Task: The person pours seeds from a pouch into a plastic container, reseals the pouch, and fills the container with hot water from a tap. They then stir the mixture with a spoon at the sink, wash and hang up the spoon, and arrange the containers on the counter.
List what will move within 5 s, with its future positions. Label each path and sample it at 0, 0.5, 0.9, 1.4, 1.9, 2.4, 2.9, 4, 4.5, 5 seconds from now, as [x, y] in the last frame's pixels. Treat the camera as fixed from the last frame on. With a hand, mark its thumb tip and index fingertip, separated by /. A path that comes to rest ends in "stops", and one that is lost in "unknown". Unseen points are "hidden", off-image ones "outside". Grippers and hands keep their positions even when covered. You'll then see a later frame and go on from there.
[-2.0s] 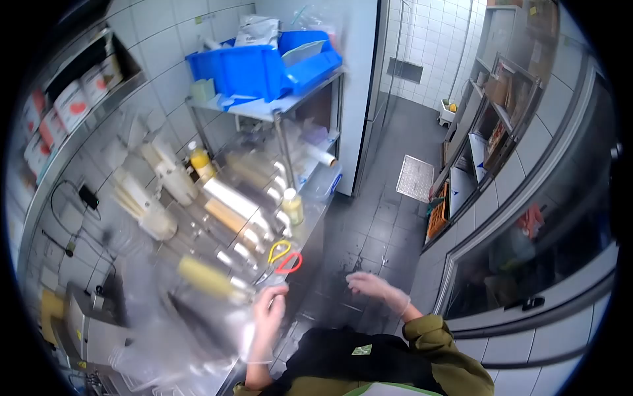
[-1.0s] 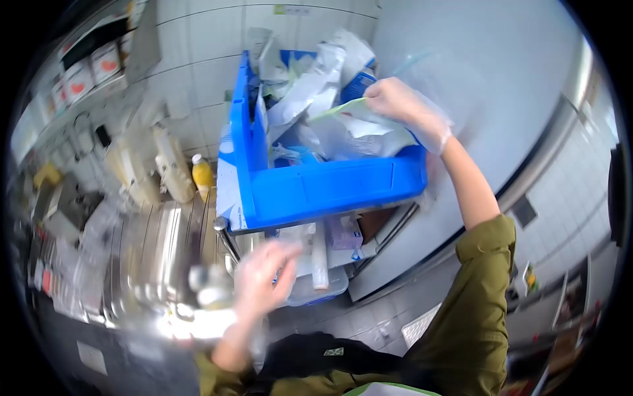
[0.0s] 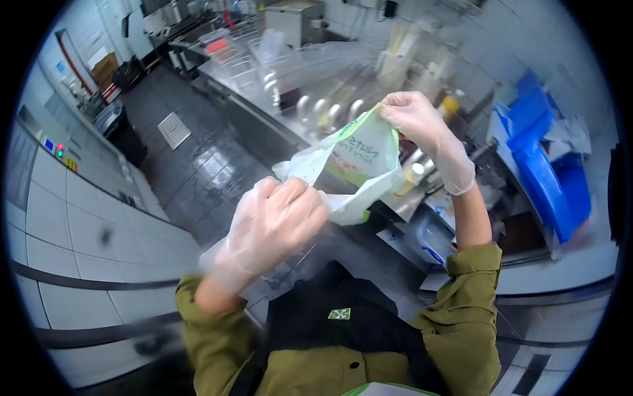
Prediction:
pale green seed pouch: [348, 170] [237, 122] [231, 82] [236, 52] [243, 63] [244, 64] [245, 70] [232, 92] [235, 110] [262, 218]
left hand: [307, 215]/[308, 212] [215, 123]/[216, 119] [209, 72]/[213, 65] [220, 61]/[226, 59] [231, 65]/[244, 72] [233, 65]/[246, 70] [233, 78]/[245, 78] [220, 81]/[226, 76] [215, 93]/[233, 90] [265, 165]/[272, 173]
right hand: [382, 113]/[378, 121] [247, 99]/[241, 95] [236, 93]/[245, 80] [228, 39]/[233, 37] [237, 35]/[239, 37] [236, 39]/[239, 40] [237, 43]/[240, 46] [230, 85]/[236, 89] [216, 106]/[227, 108] [244, 242]/[250, 237]

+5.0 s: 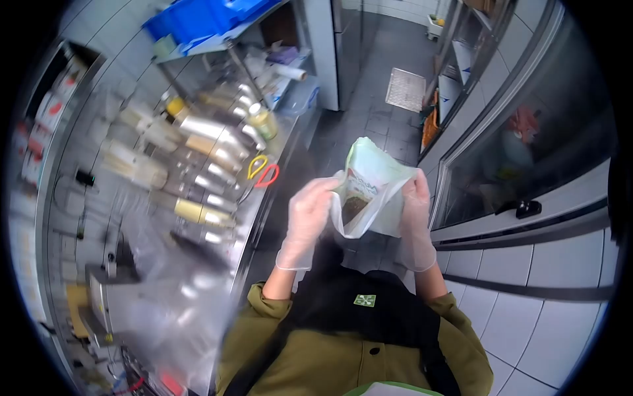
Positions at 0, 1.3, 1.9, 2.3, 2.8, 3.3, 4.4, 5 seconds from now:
pale green seed pouch: [371, 190] outside outside outside outside outside outside outside
left hand: [328, 192]/[334, 181] outside outside outside outside outside outside outside
right hand: [407, 175]/[399, 175] outside outside outside outside outside outside outside

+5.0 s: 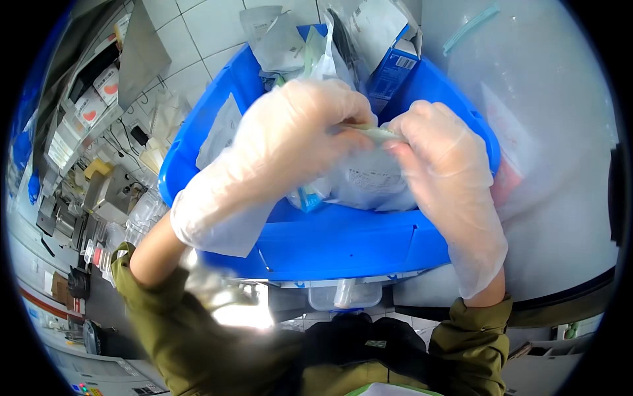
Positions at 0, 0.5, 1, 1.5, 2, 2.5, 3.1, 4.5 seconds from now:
pale green seed pouch: [368, 170] [402, 217] [362, 202] [362, 210] [370, 207] [380, 214] [411, 216] [384, 215]
left hand: [355, 138]/[359, 123] [388, 185]/[383, 177] [324, 180]/[318, 171] [317, 188]/[313, 182] [327, 187]/[331, 180] [351, 198]/[354, 196] [390, 208]/[399, 196] [357, 197]/[355, 201]
right hand: [400, 148]/[401, 135] [419, 190]/[416, 191] [421, 180]/[410, 171] [458, 215]/[455, 205] [451, 204]/[450, 206] [444, 203]/[447, 204] [461, 216]/[463, 205] [434, 206]/[431, 208]

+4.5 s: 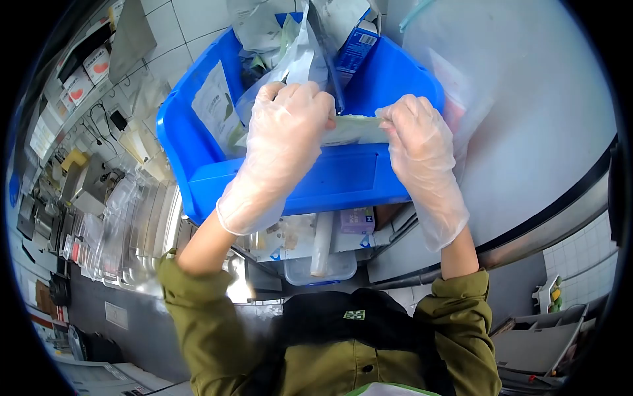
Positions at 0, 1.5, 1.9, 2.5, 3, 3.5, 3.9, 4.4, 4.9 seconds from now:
pale green seed pouch: [348, 131] [304, 130] [296, 132] [295, 132] [286, 134] [296, 133] [307, 133] [332, 140] [324, 129]
left hand: [325, 119]/[324, 118] [281, 135]/[279, 128] [279, 131]/[280, 128] [276, 128]/[276, 124] [263, 131]/[263, 128] [290, 133]/[286, 129] [290, 132]/[289, 128] [303, 147]/[319, 138] [312, 171]/[325, 148]
right hand: [390, 125]/[386, 121] [331, 147]/[333, 125] [317, 135]/[319, 131] [316, 128]/[314, 125] [304, 136]/[306, 124] [309, 139]/[306, 123] [337, 123]/[334, 118] [342, 127]/[343, 138] [349, 150]/[345, 152]

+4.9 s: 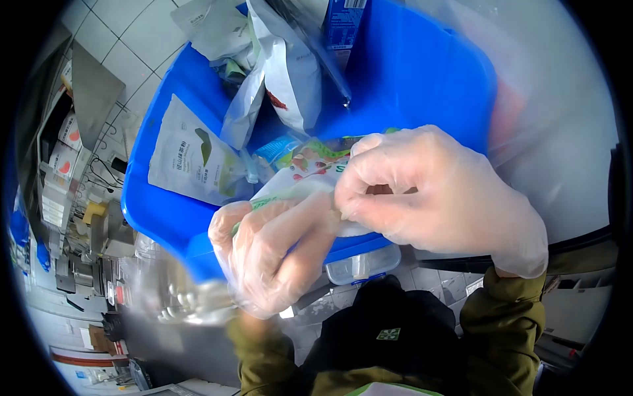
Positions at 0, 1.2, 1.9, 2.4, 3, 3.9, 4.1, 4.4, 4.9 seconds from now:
pale green seed pouch: [321, 178] [319, 179] [318, 178] [334, 175] [337, 176] [324, 143] [328, 151] [322, 143] [277, 222]
left hand: [319, 235]/[328, 218] [328, 226]/[326, 223] [319, 219]/[321, 225] [318, 234]/[324, 229] [298, 190]/[307, 177] [283, 96]/[280, 103] [306, 92]/[288, 105] [252, 106]/[255, 107] [197, 364]/[185, 361]
right hand: [365, 210]/[360, 211] [356, 215]/[346, 212] [364, 213]/[353, 206] [367, 220]/[352, 208] [386, 195]/[393, 192] [343, 77]/[334, 82] [347, 83]/[345, 86] [359, 82]/[360, 81] [419, 70]/[415, 51]

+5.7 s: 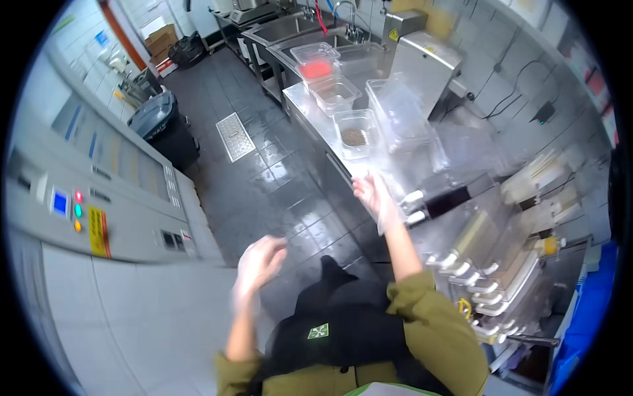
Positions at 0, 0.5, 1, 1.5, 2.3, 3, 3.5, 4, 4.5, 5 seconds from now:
small clear square plastic container: [356, 134] [359, 147] [272, 106] [221, 35] [187, 15] [207, 3] [217, 0] outside outside [216, 0]
left hand: [283, 253]/[283, 244] [180, 153]/[183, 155] [189, 59]/[191, 58] [178, 41]/[177, 42] [182, 18]/[183, 20] [203, 5]/[207, 5] [213, 3]/[217, 3] outside outside [212, 3]/[217, 4]
right hand: [369, 171]/[360, 172] [344, 167]/[350, 173] [265, 119]/[264, 122] [223, 37]/[224, 39] [197, 1]/outside outside outside outside outside outside

